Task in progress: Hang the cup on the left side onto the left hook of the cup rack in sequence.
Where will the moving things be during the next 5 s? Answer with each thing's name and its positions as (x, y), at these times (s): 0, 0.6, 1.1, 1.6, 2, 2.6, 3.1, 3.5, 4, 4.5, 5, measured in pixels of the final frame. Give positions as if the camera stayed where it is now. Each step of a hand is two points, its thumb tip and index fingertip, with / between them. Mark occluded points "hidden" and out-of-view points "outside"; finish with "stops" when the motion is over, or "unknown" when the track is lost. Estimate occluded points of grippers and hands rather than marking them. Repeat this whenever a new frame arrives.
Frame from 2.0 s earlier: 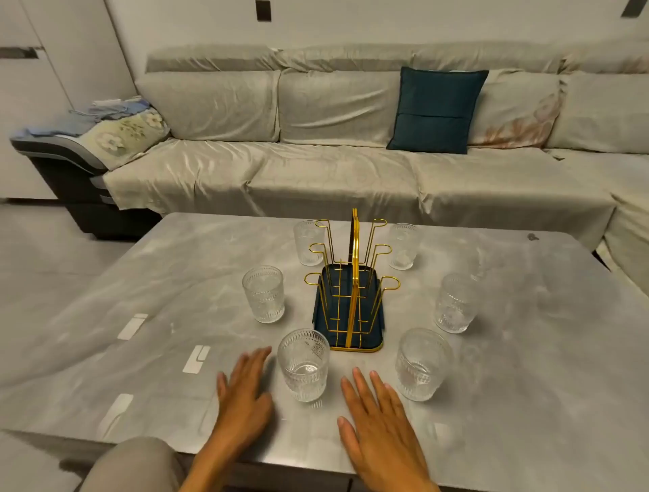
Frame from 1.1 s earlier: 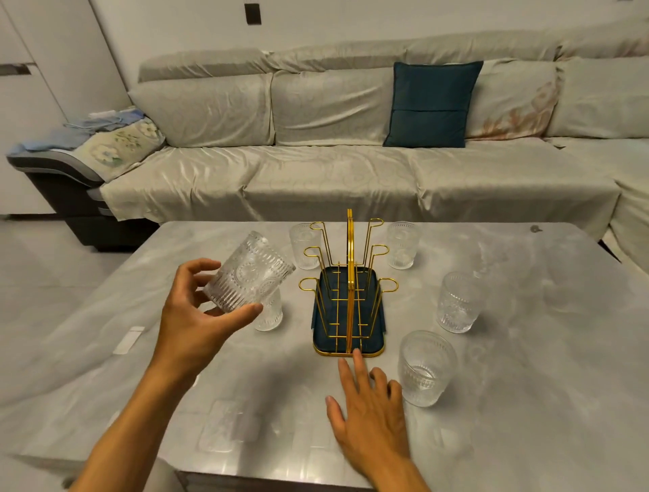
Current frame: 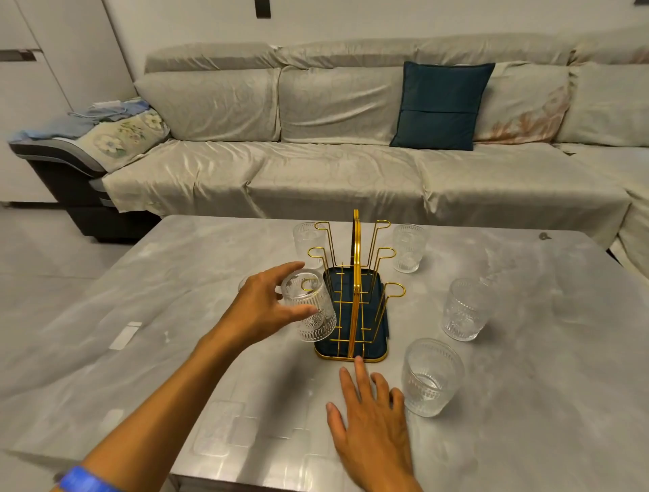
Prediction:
ribbed clear glass cup: hidden (260, 300) (257, 296) (269, 209) (305, 227) (319, 263) (311, 263) stops
ribbed clear glass cup: (309, 243) (309, 243) (309, 243) (309, 243) (309, 243) (309, 243) (309, 243) (308, 235) (290, 218) (299, 200) (321, 222)
left hand: (314, 306)/(302, 262) (278, 328)/(246, 294) (277, 311)/(251, 287) (278, 225)/(250, 197) (319, 233)/(301, 195) (323, 270)/(319, 236) (283, 227)/(272, 217) (297, 257)/(295, 249) (297, 233)/(278, 222) (309, 202)/(290, 175) (326, 226)/(317, 198)
right hand: (331, 408)/(341, 361) (314, 434)/(335, 405) (317, 437)/(337, 379) (315, 436)/(334, 378) (313, 429)/(332, 375) (320, 416)/(338, 394) (319, 420)/(339, 387) (323, 426)/(339, 395) (328, 435)/(342, 392) (325, 448)/(341, 393) (328, 442)/(343, 393)

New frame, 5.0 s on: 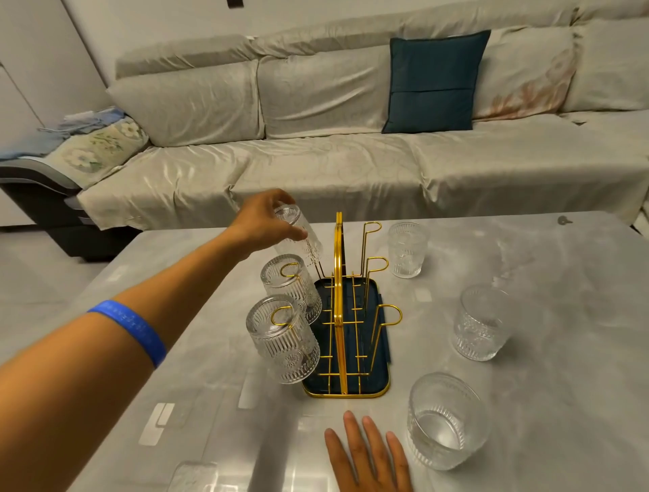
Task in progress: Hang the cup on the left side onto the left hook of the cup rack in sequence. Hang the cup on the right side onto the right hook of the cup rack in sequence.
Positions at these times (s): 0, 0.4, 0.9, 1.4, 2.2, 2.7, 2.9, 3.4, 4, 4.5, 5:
ribbed clear glass cup: (298, 233) (309, 247) (297, 246) stops
ribbed clear glass cup: (446, 421) (446, 421) (446, 421) (446, 421) (440, 321) (395, 336) stops
ribbed clear glass cup: (483, 323) (483, 323) (483, 323) (483, 323) (483, 323) (483, 323) (483, 323) (483, 323) (478, 301) (403, 251) (374, 283)
left hand: (306, 237)/(294, 203) (315, 252)/(306, 219) (236, 287)/(222, 267) (327, 447)/(303, 388) (329, 448)/(305, 389) (330, 450)/(305, 388) (328, 451)/(303, 389) (336, 458)/(306, 393) (333, 458)/(299, 394) stops
right hand: outside/(341, 439) outside/(340, 436) (310, 488)/(327, 439) (436, 478)/(488, 437) (436, 316)/(474, 273) (373, 337)/(385, 296) (374, 339)/(384, 300) (484, 350)/(542, 318) (458, 331)/(487, 292) (382, 252)/(410, 202) (361, 289)/(374, 243)

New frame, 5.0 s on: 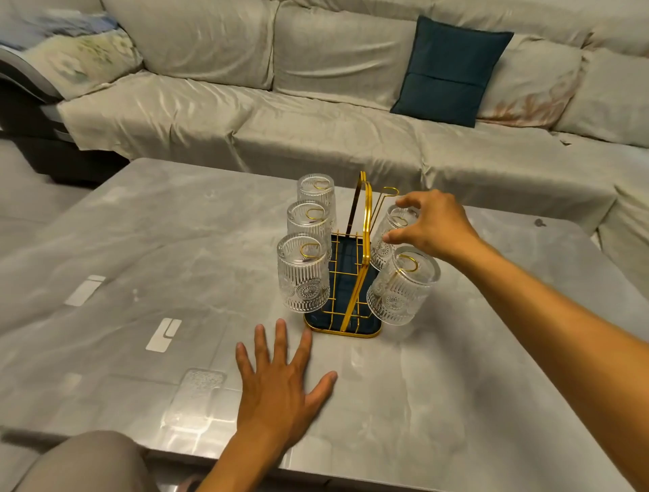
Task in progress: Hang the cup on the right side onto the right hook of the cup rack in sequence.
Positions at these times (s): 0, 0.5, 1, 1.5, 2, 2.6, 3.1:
ribbed clear glass cup: (428, 218) (428, 218) (428, 218) (441, 219) (457, 157) (398, 180) (396, 185)
left hand: (333, 373)/(307, 322) (324, 370)/(298, 320) (342, 365)/(319, 318) (333, 369)/(309, 321) (337, 371)/(309, 322) (334, 368)/(309, 328) (336, 370)/(311, 339)
right hand: (379, 240)/(395, 203) (403, 213)/(415, 197) (412, 232)/(443, 216) (415, 224)/(437, 217) (418, 155)/(456, 137) (380, 192)/(401, 174) (378, 197)/(394, 183)

